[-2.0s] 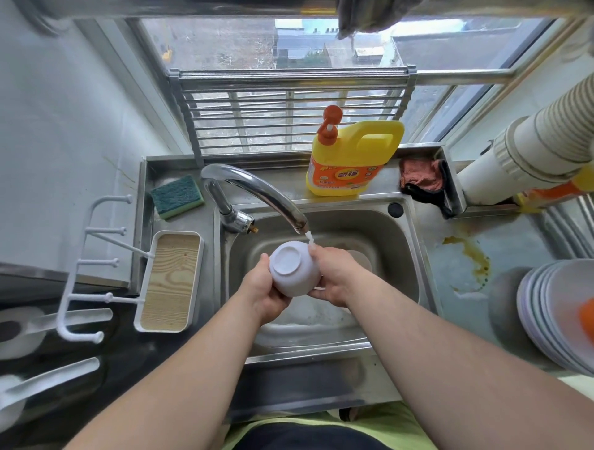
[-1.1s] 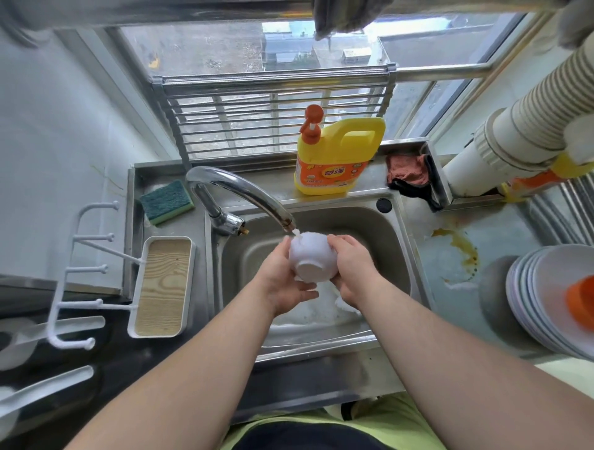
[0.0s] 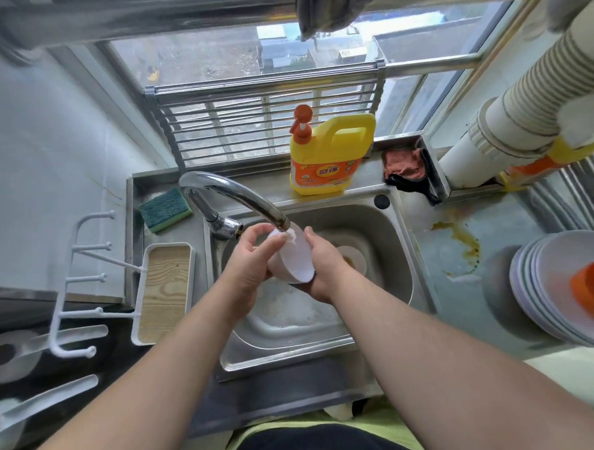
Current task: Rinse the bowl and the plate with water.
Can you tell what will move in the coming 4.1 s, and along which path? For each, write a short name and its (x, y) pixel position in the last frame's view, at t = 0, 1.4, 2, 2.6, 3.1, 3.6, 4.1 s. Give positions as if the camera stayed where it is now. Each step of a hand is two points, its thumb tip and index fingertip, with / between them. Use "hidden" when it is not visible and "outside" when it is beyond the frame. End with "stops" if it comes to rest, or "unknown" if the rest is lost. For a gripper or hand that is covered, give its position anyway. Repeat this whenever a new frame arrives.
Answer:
small white bowl: (291, 253) (288, 260) (313, 292) (343, 285) (529, 256) (582, 282) outside
left hand: (285, 235)/(277, 228) (270, 236)/(280, 248) (316, 308)/(333, 308) (328, 282)/(345, 290) (542, 243)/(547, 255) (574, 268)/(585, 267) (338, 268)/(342, 264)
right hand: (305, 226)/(290, 245) (310, 245)/(293, 259) (314, 258)/(322, 284) (378, 277)/(366, 283) outside outside (405, 258)/(393, 242)

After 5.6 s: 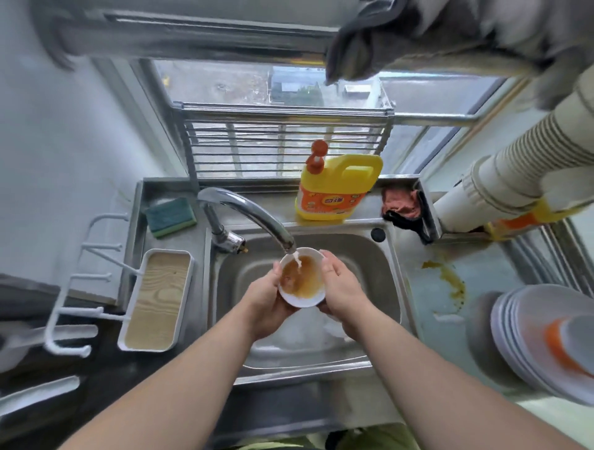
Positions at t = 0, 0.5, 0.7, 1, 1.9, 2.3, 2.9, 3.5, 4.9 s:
small white bowl with brown residue: (303, 276) (277, 272) (278, 274) (286, 284) (305, 277) (281, 277) (312, 268) (299, 284) (306, 286)
left hand: (279, 262)/(299, 270) (279, 262)/(271, 242) (259, 254)/(264, 249) (258, 272)/(293, 293) (295, 274)/(294, 269) (274, 279)/(277, 282) (303, 267)/(307, 267) (288, 265)/(297, 271) (291, 284)/(284, 263)
right hand: (323, 259)/(314, 254) (277, 256)/(276, 262) (294, 256)/(284, 267) (297, 251)/(290, 266) (328, 255)/(309, 269) (290, 246)/(283, 267) (326, 259)/(316, 265) (314, 272)/(310, 270) (320, 275)/(315, 274)

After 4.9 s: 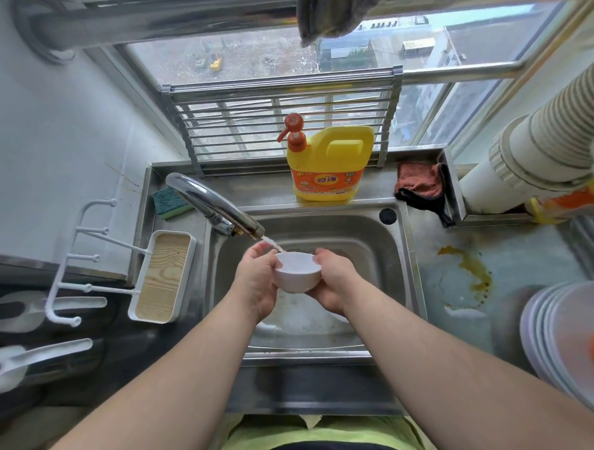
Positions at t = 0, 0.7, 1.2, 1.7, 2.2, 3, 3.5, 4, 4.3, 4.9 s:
small white bowl with brown residue: (297, 271) (284, 255) (289, 271) (305, 252) (282, 261) (282, 263) (308, 245) (309, 268) (316, 292) (357, 279)
left hand: (278, 268)/(273, 246) (274, 279)/(265, 244) (273, 254)/(284, 263) (279, 240)/(300, 246) (249, 237)/(279, 252) (264, 255)/(272, 270) (272, 225)/(288, 243) (271, 249)/(288, 263) (281, 281)/(295, 289) (351, 282)/(360, 279)
right hand: (312, 260)/(306, 259) (305, 235)/(290, 239) (309, 257)/(296, 270) (323, 242)/(317, 227) (298, 246)/(284, 258) (290, 246)/(280, 252) (314, 248)/(306, 246) (320, 265)/(309, 273) (313, 292)/(309, 286) (379, 268)/(360, 283)

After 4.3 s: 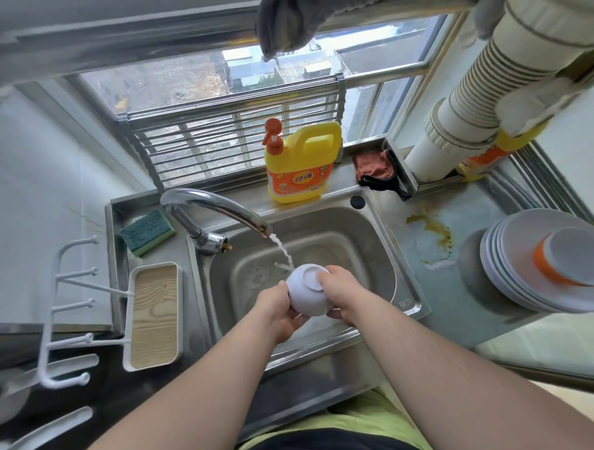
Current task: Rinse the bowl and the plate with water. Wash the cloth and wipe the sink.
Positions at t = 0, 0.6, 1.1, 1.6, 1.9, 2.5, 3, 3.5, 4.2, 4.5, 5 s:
small white bowl with brown residue: (310, 289) (346, 264) (475, 217) (522, 252) (546, 254) stops
white dish brush: hidden hidden (303, 270) (303, 270) (303, 270) (311, 276) (284, 286) (281, 280) (295, 258) (299, 241) (279, 257)
left hand: (284, 282)/(298, 286) (355, 257)/(361, 253) (516, 224)/(503, 219) (574, 247)/(560, 237) (486, 232)/(485, 229) (293, 304)/(295, 301) (273, 290)/(277, 269) (270, 287)/(268, 302) (282, 267)/(287, 279) (285, 243)/(290, 266) (263, 256)/(267, 281)
right hand: (319, 281)/(311, 279) (371, 241)/(358, 260) (581, 207)/(550, 219) outside (570, 206)/(557, 191) (339, 309)/(330, 306) (322, 292)/(318, 296) (297, 249)/(296, 243) (314, 221)/(320, 226) (310, 242)/(310, 238) (284, 257)/(280, 259)

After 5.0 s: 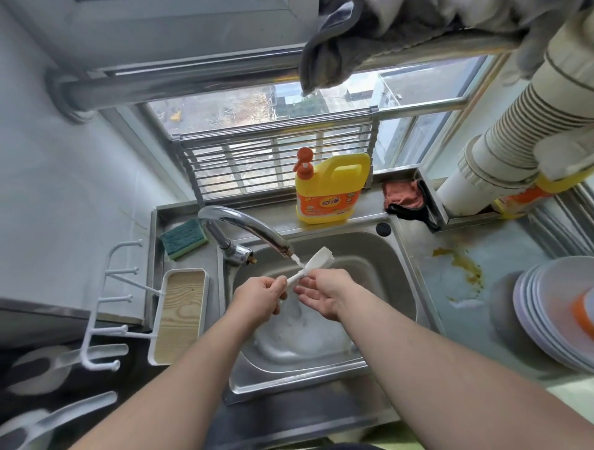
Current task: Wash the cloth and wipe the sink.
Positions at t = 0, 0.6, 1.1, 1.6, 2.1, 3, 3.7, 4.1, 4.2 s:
white dish brush: (299, 276) (299, 288) (296, 295) (288, 304) (276, 302) (297, 274) (339, 278) (281, 267) (263, 271)
left hand: (283, 273)/(285, 298) (289, 287)/(291, 308) (289, 302)/(282, 322) (272, 314)/(265, 332) (259, 317)/(257, 328) (277, 291)/(272, 283) (294, 252)/(301, 248) (258, 260)/(258, 248) (242, 268)/(239, 255)
right hand: (303, 276)/(300, 278) (295, 287)/(305, 284) (302, 279)/(305, 281) (322, 262)/(309, 273) (313, 266)/(301, 267) (340, 253)/(342, 253) (388, 272)/(386, 276) (334, 257)/(324, 264) (320, 253)/(309, 262)

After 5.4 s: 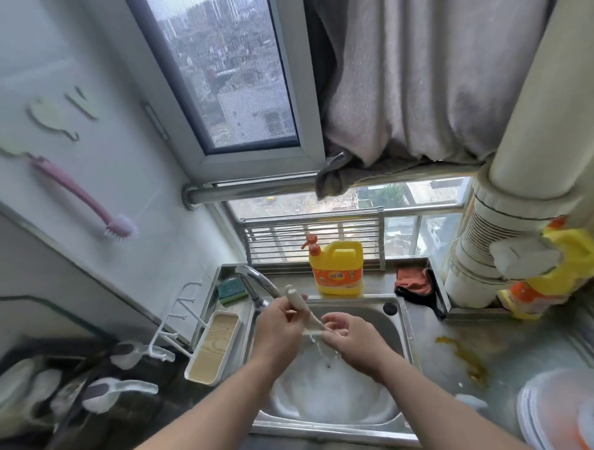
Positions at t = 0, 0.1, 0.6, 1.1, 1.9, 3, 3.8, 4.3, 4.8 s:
white dish brush: (311, 317) (303, 301) (156, 169) (127, 176) (127, 178) hidden hidden hidden hidden
yellow detergent jug with pump: (337, 268) (337, 268) (337, 268) (337, 268) (337, 268) (520, 325) outside outside outside
left hand: (306, 308)/(310, 303) (295, 287)/(297, 282) (154, 172)/(161, 168) (134, 183)/(141, 180) (278, 267)/(280, 262) (508, 317)/(497, 282) outside (459, 344)/(464, 345) (340, 372)/(342, 374)
right hand: (322, 335)/(319, 324) (315, 324)/(314, 313) (180, 198)/(182, 187) (138, 187)/(146, 185) (309, 241)/(303, 233) (543, 325)/(565, 325) outside (501, 346)/(492, 333) (403, 297)/(405, 285)

